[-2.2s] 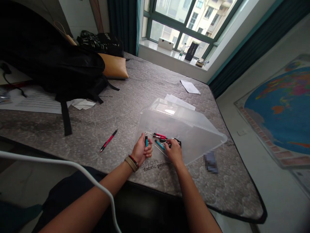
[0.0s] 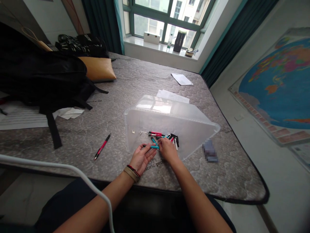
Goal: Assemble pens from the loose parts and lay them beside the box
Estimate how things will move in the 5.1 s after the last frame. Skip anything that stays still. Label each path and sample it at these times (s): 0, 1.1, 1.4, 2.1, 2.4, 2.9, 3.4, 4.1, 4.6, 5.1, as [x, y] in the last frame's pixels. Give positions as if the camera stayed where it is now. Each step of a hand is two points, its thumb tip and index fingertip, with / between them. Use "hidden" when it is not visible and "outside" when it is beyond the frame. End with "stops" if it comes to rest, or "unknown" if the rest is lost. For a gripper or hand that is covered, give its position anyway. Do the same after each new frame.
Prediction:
teal pen barrel: [153, 147] [147, 144] [146, 144] [147, 145] [147, 144] [147, 144] [147, 144] [148, 145] stops
left hand: [151, 144]/[148, 146] [144, 141]/[144, 143] [143, 140]/[142, 142] [144, 141]/[142, 142] [143, 140]/[141, 142] [144, 140]/[142, 142] [144, 140]/[141, 141] [145, 142]/[142, 143] [146, 142]/[145, 144] [146, 142]/[146, 144]
right hand: [160, 143]/[158, 142] [161, 143]/[160, 141] [161, 143]/[161, 141] [161, 143]/[161, 142] [161, 143]/[161, 144] [162, 145]/[160, 144] [156, 143]/[159, 142] [155, 148]/[151, 147] [163, 142]/[162, 141] [166, 142]/[165, 139]

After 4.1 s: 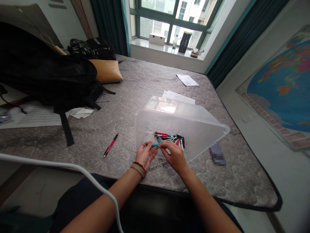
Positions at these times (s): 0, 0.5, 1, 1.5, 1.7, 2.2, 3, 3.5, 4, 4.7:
left hand: [153, 142]/[149, 143] [153, 142]/[152, 144] [153, 142]/[153, 144] stops
right hand: [162, 148]/[158, 147] [170, 142]/[169, 142] [172, 142]/[171, 140] [170, 143]/[170, 142] [169, 143]/[169, 142] [167, 143]/[168, 143] [167, 145]/[167, 145] [165, 147]/[162, 146] [160, 147]/[160, 143] [158, 149]/[158, 145]

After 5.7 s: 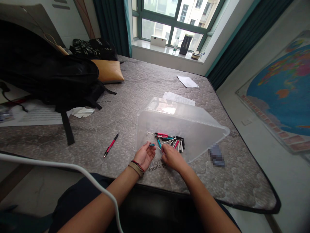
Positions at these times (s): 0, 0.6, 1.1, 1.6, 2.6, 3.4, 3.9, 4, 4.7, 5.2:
white ink refill: [161, 152] [162, 146] [163, 148] [167, 142] [167, 141] [167, 141] hidden hidden hidden hidden
black pen barrel: hidden hidden hidden hidden hidden [169, 145] [174, 136] [176, 136] [170, 137] [177, 138]
right hand: [165, 155]/[162, 152] [162, 148]/[163, 144] [163, 151]/[160, 149] [170, 143]/[169, 140] [169, 147]/[169, 145] [171, 147]/[168, 145] [173, 137]/[172, 135] [174, 136]/[173, 135] [173, 140]/[172, 136] [177, 140]/[174, 138]

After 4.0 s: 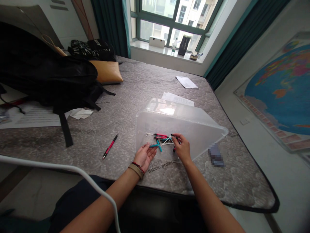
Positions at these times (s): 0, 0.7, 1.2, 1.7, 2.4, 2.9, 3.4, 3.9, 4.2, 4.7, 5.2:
black pen barrel: [175, 137] [170, 138] [176, 139] hidden hidden hidden hidden hidden hidden [166, 142] [167, 138]
right hand: [173, 137]/[173, 135] [172, 141]/[171, 137] [176, 140]/[174, 139] [168, 144]/[166, 142] [167, 142]/[166, 142] [168, 141]/[166, 142] [166, 142]/[164, 142] [165, 141]/[163, 141] [166, 140]/[164, 140] [165, 142]/[164, 143] [165, 137]/[166, 138]

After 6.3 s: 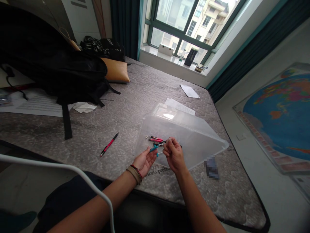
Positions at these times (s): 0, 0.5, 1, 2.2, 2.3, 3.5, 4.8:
teal pen barrel: [153, 149] [154, 148] [154, 149] [153, 150] [153, 150] [154, 148] [162, 150]
left hand: [150, 148]/[153, 148] [150, 148]/[153, 149] [150, 148]/[153, 149] [150, 149]/[152, 149] [150, 148]/[152, 149] [150, 147]/[150, 147] [161, 154]/[162, 151]
right hand: [170, 141]/[169, 141] [167, 142]/[168, 143] [168, 142]/[168, 142] [175, 143]/[176, 140] [175, 143]/[175, 140] [164, 146]/[164, 143] [171, 144]/[169, 143]

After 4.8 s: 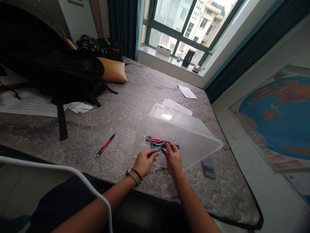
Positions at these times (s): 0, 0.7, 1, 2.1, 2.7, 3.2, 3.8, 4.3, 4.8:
teal pen barrel: [159, 150] [160, 150] [161, 151] [160, 152] [161, 153] [155, 156] [144, 156] [143, 156] [145, 158]
black pen barrel: [164, 146] [165, 145] [166, 145] [163, 147] [163, 148] [159, 150] [142, 166] stops
left hand: [158, 153]/[159, 151] [161, 155]/[161, 152] [161, 155]/[161, 154] [160, 157]/[159, 158] [162, 159]/[161, 159] [161, 154]/[161, 155] [146, 143]/[148, 144] [148, 145]/[150, 145] [150, 147]/[152, 147]
right hand: [167, 144]/[166, 142] [169, 144]/[166, 140] [170, 143]/[167, 141] [166, 145]/[164, 145] [165, 145]/[162, 144] [170, 151]/[165, 149] [171, 145]/[168, 141] [169, 145]/[167, 146] [167, 148]/[168, 146]

